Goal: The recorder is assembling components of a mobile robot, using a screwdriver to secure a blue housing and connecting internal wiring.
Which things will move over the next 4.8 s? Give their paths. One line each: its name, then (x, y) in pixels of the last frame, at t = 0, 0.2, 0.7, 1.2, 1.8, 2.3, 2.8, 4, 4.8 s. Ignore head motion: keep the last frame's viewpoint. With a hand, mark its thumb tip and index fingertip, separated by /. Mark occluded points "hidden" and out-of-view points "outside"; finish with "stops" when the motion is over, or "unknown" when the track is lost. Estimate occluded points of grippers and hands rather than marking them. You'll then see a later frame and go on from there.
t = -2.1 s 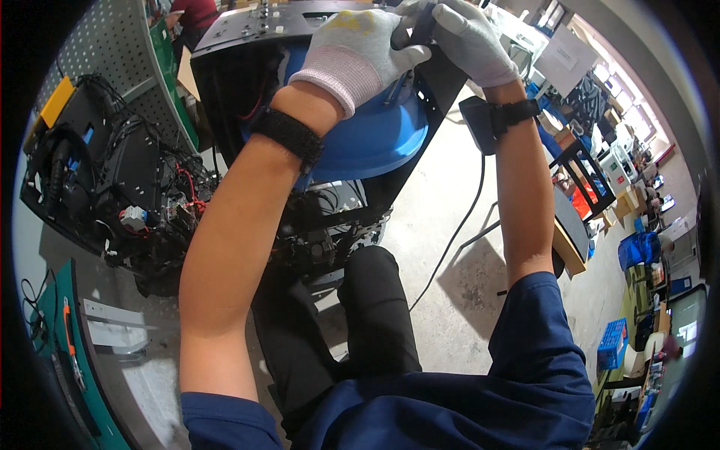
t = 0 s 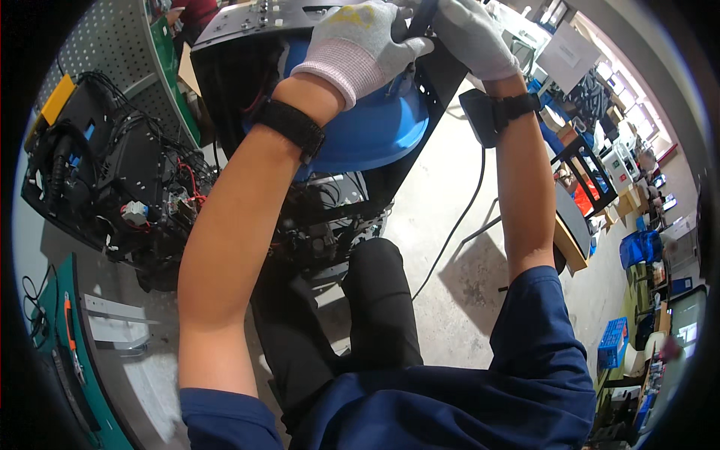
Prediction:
left hand: (427, 44)/(396, 23) (418, 47)/(392, 21) (423, 43)/outside (426, 46)/(396, 20) (419, 45)/(387, 25) (432, 41)/outside (421, 42)/(388, 22) stops

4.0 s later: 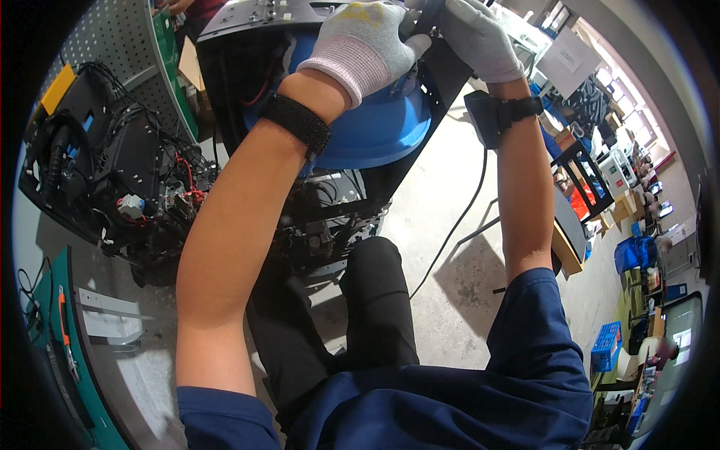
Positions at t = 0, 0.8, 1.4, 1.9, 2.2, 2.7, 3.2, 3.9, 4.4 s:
black-handled screwdriver: (424, 27) (428, 28) (423, 27) (427, 25) (427, 26) (424, 25) (432, 25) (495, 144) (469, 139)
left hand: (423, 44)/(393, 23) (421, 41)/(397, 24) (427, 38)/(405, 26) (427, 39)/(404, 21) (424, 40)/(397, 18) (424, 44)/(394, 20) (428, 39)/(399, 28) (364, 86)/(382, 73) (362, 91)/(377, 82)
right hand: outside outside outside outside outside outside outside (527, 124)/(501, 108) (493, 111)/(462, 98)

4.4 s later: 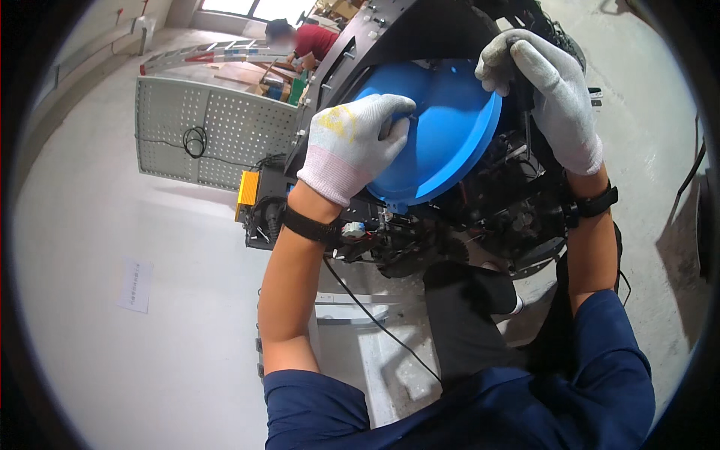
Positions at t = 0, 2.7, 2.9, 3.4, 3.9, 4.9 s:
black-handled screwdriver: (525, 107) hidden hidden hidden hidden (537, 187)
small silver screw: hidden (312, 377) (310, 377) (357, 428) (426, 383) (554, 237)
left hand: (404, 122)/(410, 103) (312, 380)/(310, 381) (309, 379)/(305, 378) (359, 428)/(357, 426) (335, 426)/(318, 421) (548, 234)/(560, 233)

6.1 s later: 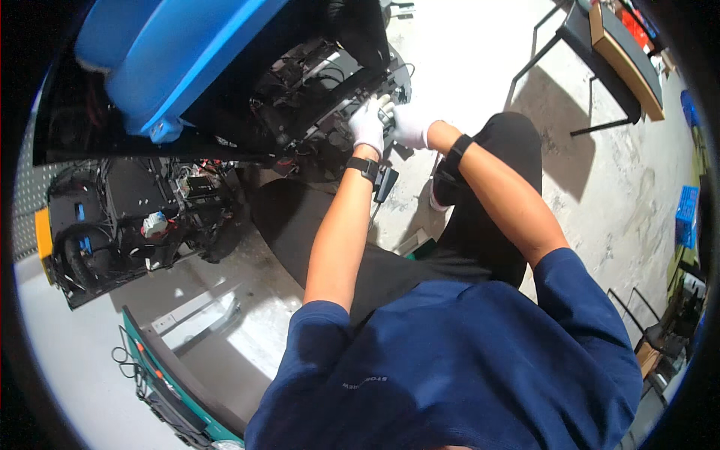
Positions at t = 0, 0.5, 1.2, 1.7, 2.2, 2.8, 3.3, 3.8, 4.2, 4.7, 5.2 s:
black-handled screwdriver: (393, 111) (386, 111) (387, 110) (389, 121) (397, 127) (395, 127) (393, 126) (396, 129) (391, 123) stops
left hand: (374, 97)/(377, 94) (373, 100)/(382, 100) (373, 98)/(384, 99) (383, 99)/(385, 106) (386, 104)/(388, 109) (380, 102)/(374, 103) (383, 103)/(379, 107) (385, 103)/(388, 108) stops
right hand: (394, 136)/(400, 137) (393, 127)/(391, 124) (394, 126)/(398, 125) (389, 123)/(405, 142) (395, 130)/(410, 145) (397, 132)/(408, 140) (389, 128)/(406, 137) (385, 132)/(404, 132) (391, 126)/(406, 146) (386, 129)/(401, 141) (384, 133)/(401, 135)

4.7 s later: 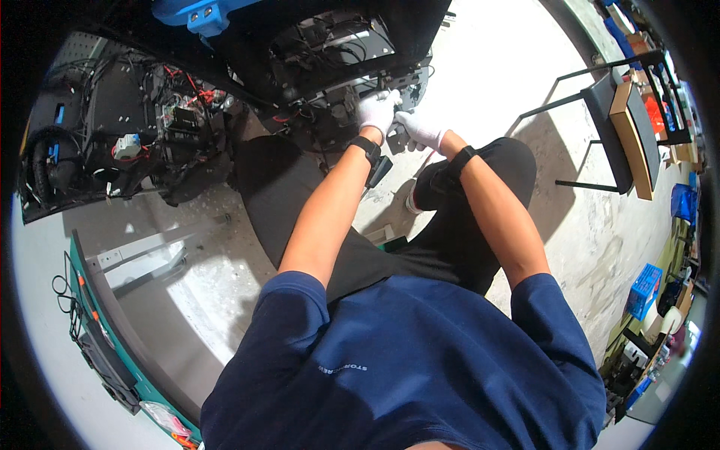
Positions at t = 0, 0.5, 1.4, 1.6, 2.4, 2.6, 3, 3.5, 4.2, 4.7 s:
right hand: (392, 118)/(402, 135) (388, 122)/(403, 129) (398, 113)/(395, 127) (393, 113)/(393, 127) (390, 115)/(390, 131) (392, 115)/(399, 121) (396, 110)/(391, 130) (392, 114)/(401, 115) (387, 118)/(400, 130) (391, 116)/(392, 137)

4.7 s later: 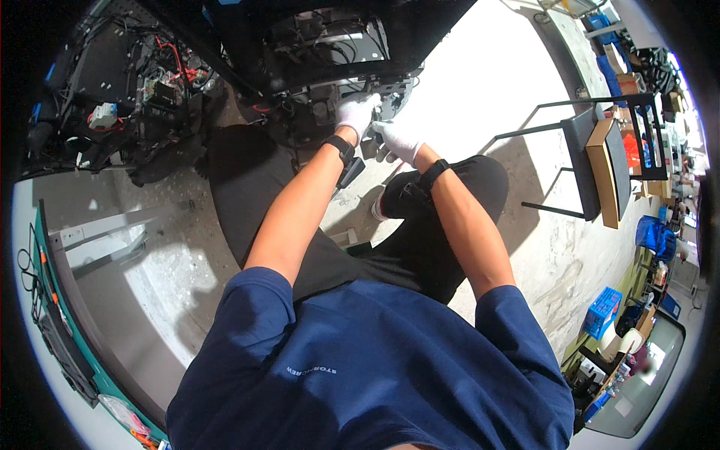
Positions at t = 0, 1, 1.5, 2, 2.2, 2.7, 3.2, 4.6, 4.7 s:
right hand: (372, 121)/(369, 141) (371, 126)/(378, 145) (376, 122)/(376, 135) (374, 118)/(382, 128) (374, 120)/(375, 135) stops

